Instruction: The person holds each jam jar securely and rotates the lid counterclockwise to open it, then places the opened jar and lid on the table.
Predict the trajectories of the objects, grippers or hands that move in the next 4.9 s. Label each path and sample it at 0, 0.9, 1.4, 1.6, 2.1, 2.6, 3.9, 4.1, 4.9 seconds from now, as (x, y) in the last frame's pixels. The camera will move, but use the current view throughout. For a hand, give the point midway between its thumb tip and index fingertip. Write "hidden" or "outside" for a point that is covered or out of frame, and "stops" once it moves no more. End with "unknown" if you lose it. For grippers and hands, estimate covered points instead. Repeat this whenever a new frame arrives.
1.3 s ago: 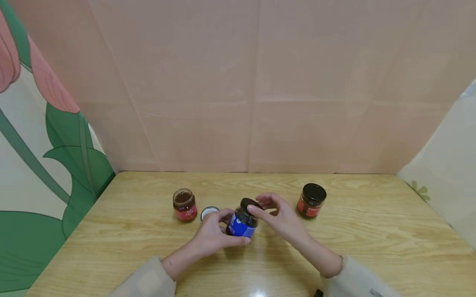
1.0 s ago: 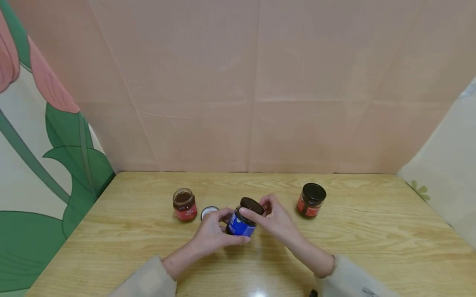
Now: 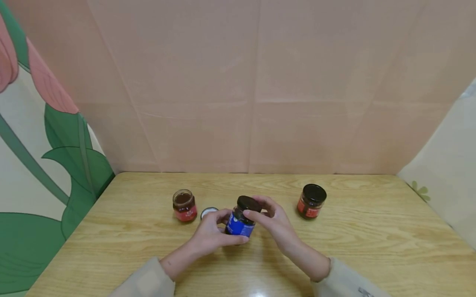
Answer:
blue-label jam jar: (241, 224) (242, 219) (241, 217) (241, 215) (241, 214) (241, 212) (240, 203) stops
black jar lid with white lining: (249, 204) (254, 195) (262, 195) (265, 194) (267, 196) (270, 196) (268, 209) (266, 212) (264, 215)
left hand: (252, 226) (250, 225) (250, 221) (251, 220) (251, 219) (250, 218) (250, 207) (250, 208) (250, 211)
right hand: (256, 206) (263, 197) (272, 192) (275, 194) (280, 195) (283, 195) (283, 208) (280, 210) (278, 213)

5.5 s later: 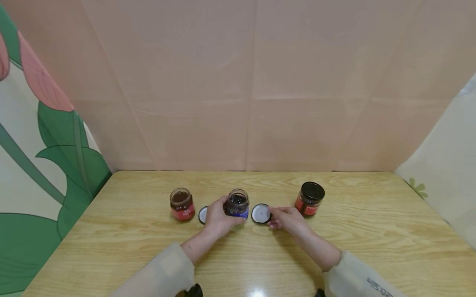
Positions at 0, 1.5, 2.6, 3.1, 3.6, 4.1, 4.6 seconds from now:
left hand: (248, 210) (245, 199) (259, 188) (276, 187) (291, 191) (294, 197) (305, 203)
right hand: (276, 212) (281, 206) (294, 201) (302, 197) (311, 193) (317, 192) (323, 191)

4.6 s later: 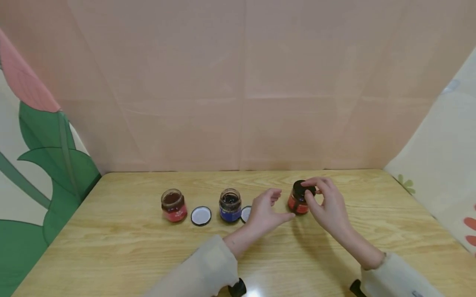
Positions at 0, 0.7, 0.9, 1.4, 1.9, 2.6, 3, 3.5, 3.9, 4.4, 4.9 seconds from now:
red-and-black-label jam jar: (300, 201) (300, 199) (301, 199) (301, 198) (303, 202) (300, 205) (296, 207) (293, 209) (290, 213) (288, 215) (287, 216)
black jar lid with white lining: (303, 189) (305, 188) (305, 188) (305, 188) (307, 191) (307, 191) (301, 189) (300, 192) (297, 195) stops
left hand: (297, 202) (307, 201) (310, 201) (313, 204) (313, 210) (314, 210) (308, 212) (304, 217) (301, 220) (298, 222) (297, 226)
right hand: (315, 189) (322, 189) (324, 188) (322, 187) (322, 187) (322, 185) (318, 187) (312, 191) (307, 195) (301, 197) (301, 198)

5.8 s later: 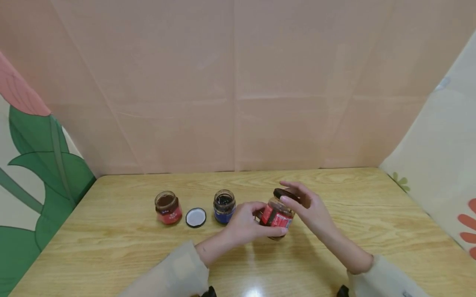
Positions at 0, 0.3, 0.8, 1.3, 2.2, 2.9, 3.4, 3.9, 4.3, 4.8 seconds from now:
red-and-black-label jam jar: (278, 215) (277, 216) (277, 216) (277, 221) (276, 220) (275, 218) (275, 225) (275, 227) (274, 221) (274, 218)
black jar lid with white lining: (286, 196) (286, 197) (286, 198) (286, 200) (284, 199) (284, 203) (286, 210) (288, 212) (290, 207) (291, 201)
left hand: (290, 222) (289, 224) (288, 224) (288, 227) (288, 225) (287, 225) (287, 231) (286, 232) (286, 231) (285, 226)
right hand: (290, 191) (290, 194) (291, 199) (291, 203) (287, 193) (294, 203) (295, 211) (295, 213) (295, 206) (298, 198)

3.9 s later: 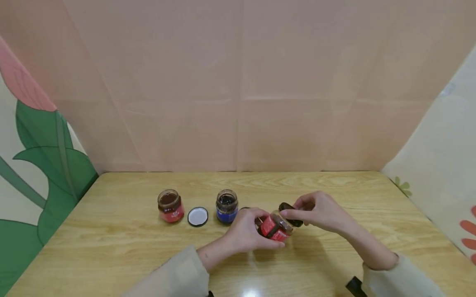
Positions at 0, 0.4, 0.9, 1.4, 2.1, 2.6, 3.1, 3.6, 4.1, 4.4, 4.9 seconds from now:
red-and-black-label jam jar: (277, 228) (276, 222) (276, 219) (275, 214) (276, 211) (276, 210) (277, 212) (279, 211) (277, 207) stops
black jar lid with white lining: (291, 214) (292, 208) (294, 203) (297, 198) (302, 196) (304, 198) (304, 201) (306, 206) (305, 209) (306, 211) (305, 216)
left hand: (288, 234) (288, 232) (287, 227) (287, 221) (286, 219) (287, 216) (288, 218) (291, 217) (288, 213) (288, 211) (289, 209)
right hand: (298, 215) (298, 208) (301, 200) (305, 195) (311, 195) (311, 197) (311, 201) (313, 206) (313, 208) (313, 211) (312, 218)

